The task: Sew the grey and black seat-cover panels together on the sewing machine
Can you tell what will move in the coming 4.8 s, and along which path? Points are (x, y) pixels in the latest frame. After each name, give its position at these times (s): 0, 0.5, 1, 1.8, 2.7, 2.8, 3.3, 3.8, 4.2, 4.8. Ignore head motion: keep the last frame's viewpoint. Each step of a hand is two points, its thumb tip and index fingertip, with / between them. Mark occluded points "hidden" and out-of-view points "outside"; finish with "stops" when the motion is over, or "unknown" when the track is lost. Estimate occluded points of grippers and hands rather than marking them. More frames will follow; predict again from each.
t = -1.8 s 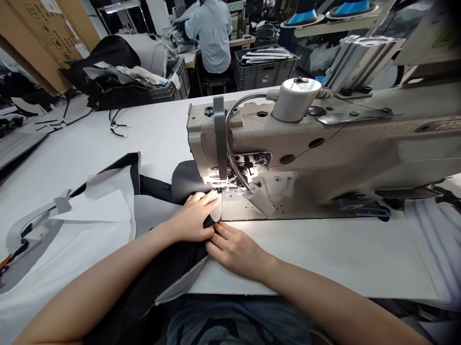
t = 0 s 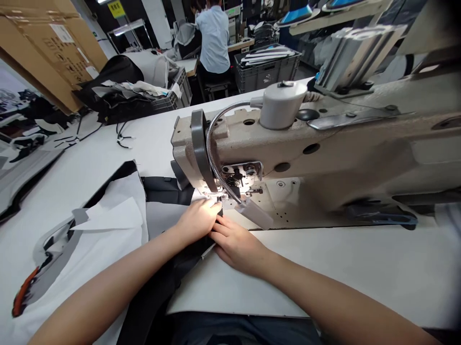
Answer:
grey and black seat-cover panels: (140, 240) (126, 238) (117, 245) (117, 277) (128, 270) (130, 268) (142, 257) (141, 256) (144, 252) (139, 249)
left hand: (214, 214)/(218, 215) (184, 201)/(172, 214) (160, 209)/(155, 215) (152, 259)/(180, 216) (168, 217)/(174, 200) (160, 212)/(163, 205) (194, 272)/(215, 235) (202, 272)/(219, 235) (215, 244)/(225, 220) (195, 217)/(206, 219)
right hand: (217, 244)/(209, 241) (208, 263)/(200, 235) (196, 247)/(195, 239) (209, 264)/(193, 235) (207, 271)/(195, 246) (208, 271)/(196, 247) (213, 272)/(204, 256) (216, 274)/(207, 258) (214, 277)/(212, 244) (197, 239)/(193, 229)

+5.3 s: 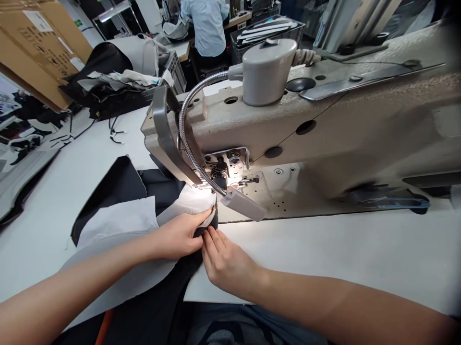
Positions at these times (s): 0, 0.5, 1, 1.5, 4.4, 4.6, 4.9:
grey and black seat-cover panels: (137, 254) (136, 256) (137, 248) (137, 246) (147, 260) stops
left hand: (201, 235)/(216, 210) (206, 228)/(214, 215) (204, 217)/(209, 205) (204, 217)/(211, 208) (154, 191)/(153, 193) (181, 216)/(179, 190) (170, 210)/(178, 186)
right hand: (208, 255)/(201, 238) (210, 244)/(205, 236) (214, 233)/(206, 226) (215, 231)/(206, 225) unknown

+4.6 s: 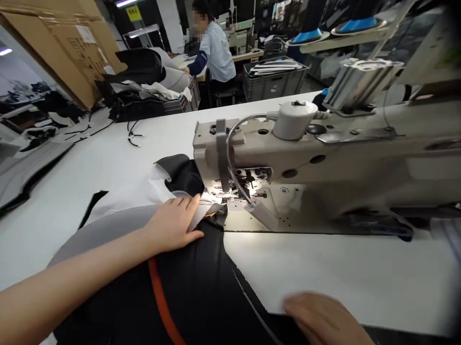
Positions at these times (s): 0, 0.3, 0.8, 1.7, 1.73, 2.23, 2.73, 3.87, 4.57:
grey and black seat-cover panels: (162, 254) (164, 254) (159, 257) (163, 256) (163, 256) (163, 260) (165, 260) (171, 257) (186, 260)
left hand: (197, 219)/(196, 195) (188, 211)/(196, 191) (188, 212)/(198, 192) (212, 224)/(218, 222) (213, 224)/(220, 222) (211, 223)/(221, 223) (215, 219)/(220, 220) (210, 227)/(216, 215) (217, 227)/(227, 230)

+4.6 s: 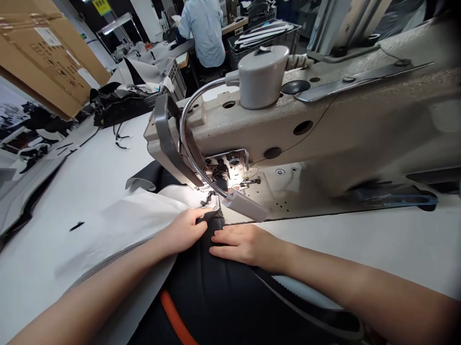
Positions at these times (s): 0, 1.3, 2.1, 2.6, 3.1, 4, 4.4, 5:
grey and black seat-cover panels: (173, 266) (175, 264) (176, 265) (176, 264) (178, 261) (168, 256) (169, 254) (172, 252)
left hand: (207, 224)/(219, 226) (206, 222)/(209, 211) (202, 225)/(211, 209) (202, 222)/(215, 220) (203, 225)/(212, 205) (190, 222)/(209, 200) (197, 221)/(213, 201) (206, 213)/(214, 207)
right hand: (225, 248)/(213, 250) (237, 226)/(216, 229) unknown

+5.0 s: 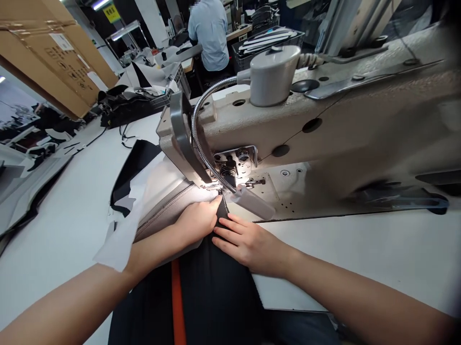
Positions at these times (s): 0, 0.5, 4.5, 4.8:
grey and black seat-cover panels: (176, 249) (165, 250) (172, 242) (170, 244)
left hand: (210, 212)/(218, 207) (96, 285)/(115, 279) (215, 218)/(219, 198) (213, 220)/(217, 197)
right hand: (232, 251)/(214, 245) (235, 299)/(198, 315) (182, 297)/(175, 287) (223, 242)/(213, 235)

